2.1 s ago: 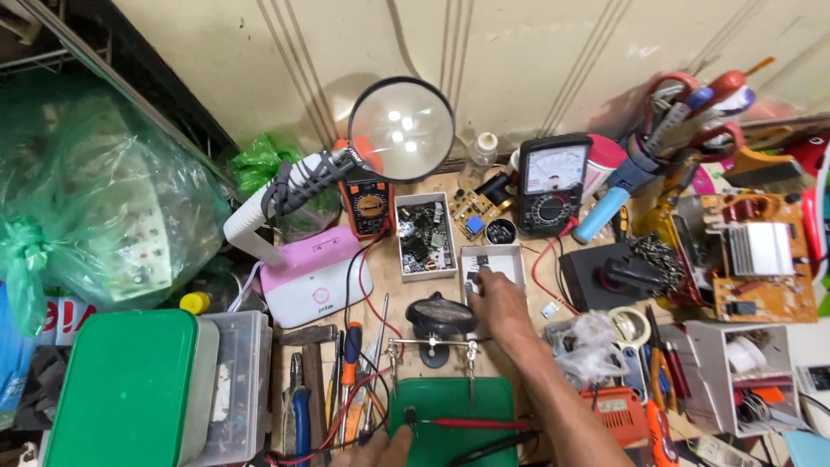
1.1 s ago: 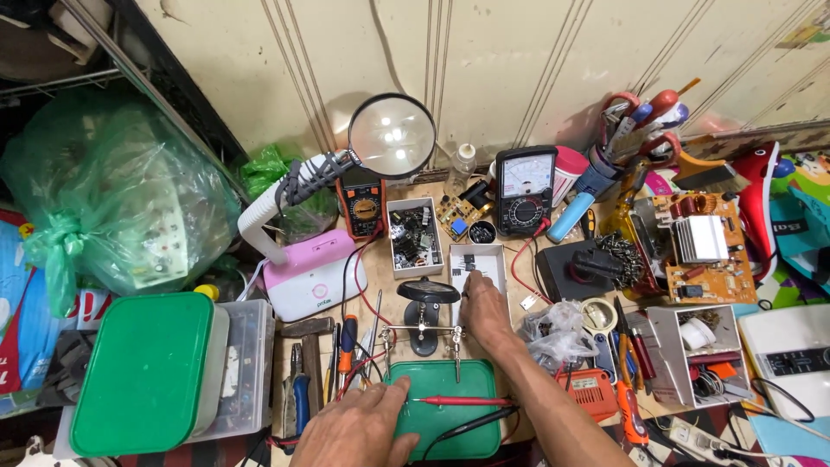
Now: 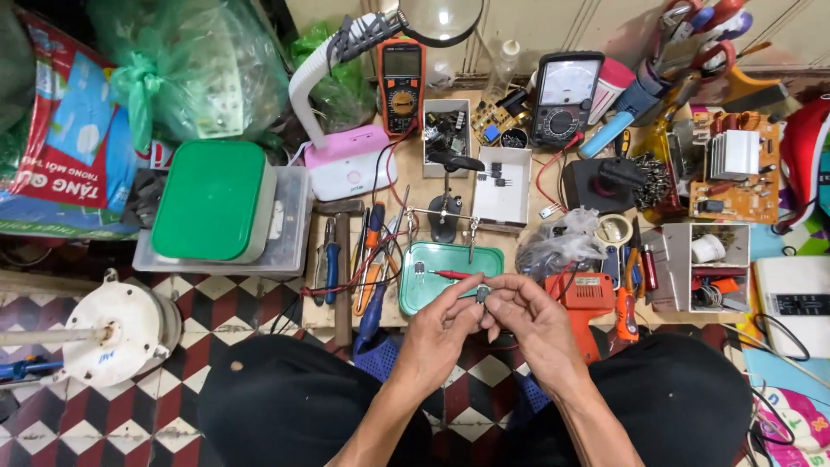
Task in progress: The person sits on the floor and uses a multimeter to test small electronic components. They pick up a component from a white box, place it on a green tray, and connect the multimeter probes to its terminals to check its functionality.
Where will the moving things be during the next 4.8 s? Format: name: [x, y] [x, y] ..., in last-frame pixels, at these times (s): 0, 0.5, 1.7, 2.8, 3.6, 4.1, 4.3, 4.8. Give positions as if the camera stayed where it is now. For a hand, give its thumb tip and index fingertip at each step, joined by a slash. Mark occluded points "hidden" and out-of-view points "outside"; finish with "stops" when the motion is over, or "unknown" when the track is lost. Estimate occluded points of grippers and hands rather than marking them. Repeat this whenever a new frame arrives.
small black multi-pin electronic component: [482, 294] [478, 297] [476, 299] [476, 298] [472, 298] [464, 276] [468, 270] [471, 271]
left hand: [478, 307]/[482, 273] [478, 311]/[477, 280] [475, 314]/[474, 281] [476, 313]/[475, 282] [471, 302]/[466, 279] [467, 282]/[466, 272] stops
right hand: [491, 301]/[485, 287] [489, 303]/[480, 288] [486, 307]/[478, 289] [486, 308]/[478, 291] [481, 308]/[474, 290] [479, 238]/[477, 247] [473, 239]/[473, 247] [475, 239]/[480, 256]

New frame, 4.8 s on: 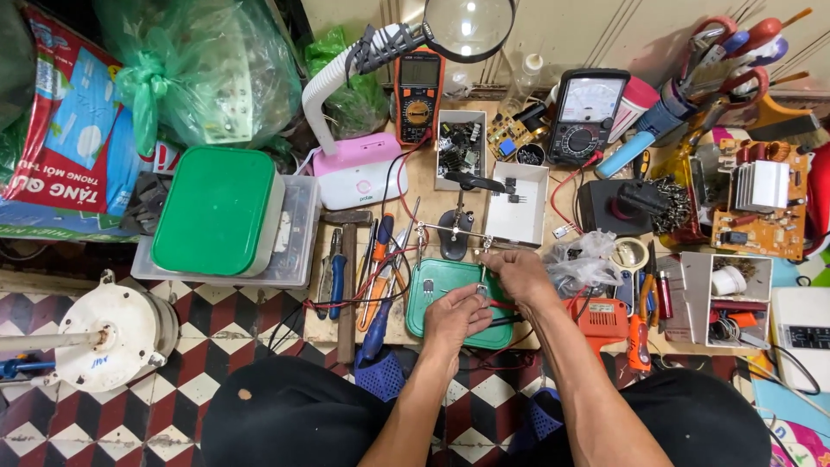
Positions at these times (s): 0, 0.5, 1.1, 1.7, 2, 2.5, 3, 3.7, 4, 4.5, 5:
small black multi-pin electronic component: [481, 289] [483, 290] [480, 285] [455, 294] [457, 297] [481, 294] stops
red multimeter probe: hidden hidden hidden [483, 296] [483, 305] [514, 353] [489, 359] [531, 358] [530, 337] [618, 320] [570, 307]
black multimeter probe: [503, 320] [503, 320] [503, 320] [503, 320] [482, 327] [520, 387] [482, 394] [528, 425] [499, 383] [460, 327] [452, 364]
left hand: [482, 299]/[480, 289] [483, 298]/[480, 288] [480, 293]/[477, 284] [434, 298]/[438, 285] [447, 308]/[446, 291] [454, 313]/[457, 288] [454, 334]/[457, 316] [540, 449]/[548, 399] [518, 393]/[534, 363] [465, 307]/[469, 301] [457, 324]/[470, 313]
right hand: [486, 256]/[490, 273] [483, 255]/[490, 273] [484, 258]/[490, 274] [511, 307]/[504, 296] [500, 332]/[499, 300] [521, 373]/[535, 382] [484, 382]/[486, 379] [520, 390]/[517, 387] [527, 363]/[516, 354] [616, 326]/[628, 269] [563, 309]/[554, 286]

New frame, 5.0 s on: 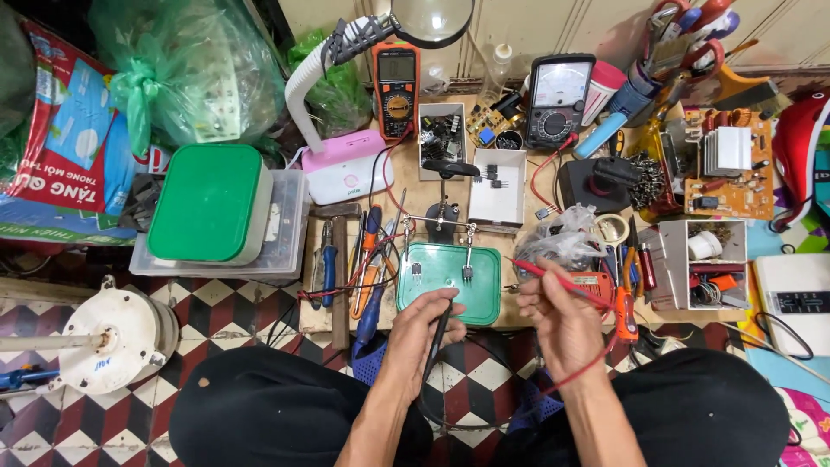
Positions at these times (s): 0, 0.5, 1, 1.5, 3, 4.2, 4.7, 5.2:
red multimeter probe: [551, 278] [516, 294] [506, 298] [522, 285] [520, 292] stops
black multimeter probe: [438, 335] [458, 338] [459, 358] [462, 329] [467, 329] [443, 304] [449, 301] [449, 301]
left hand: [445, 303]/[457, 293] [479, 310]/[478, 298] [480, 319]/[476, 312] [463, 299]/[465, 292] [469, 296]/[470, 288] [456, 292]/[456, 286] stops
right hand: [545, 281]/[536, 261] [503, 295]/[501, 277] [489, 303]/[494, 289] [514, 275]/[510, 268] [504, 282]/[505, 278] [504, 287]/[504, 284] stops

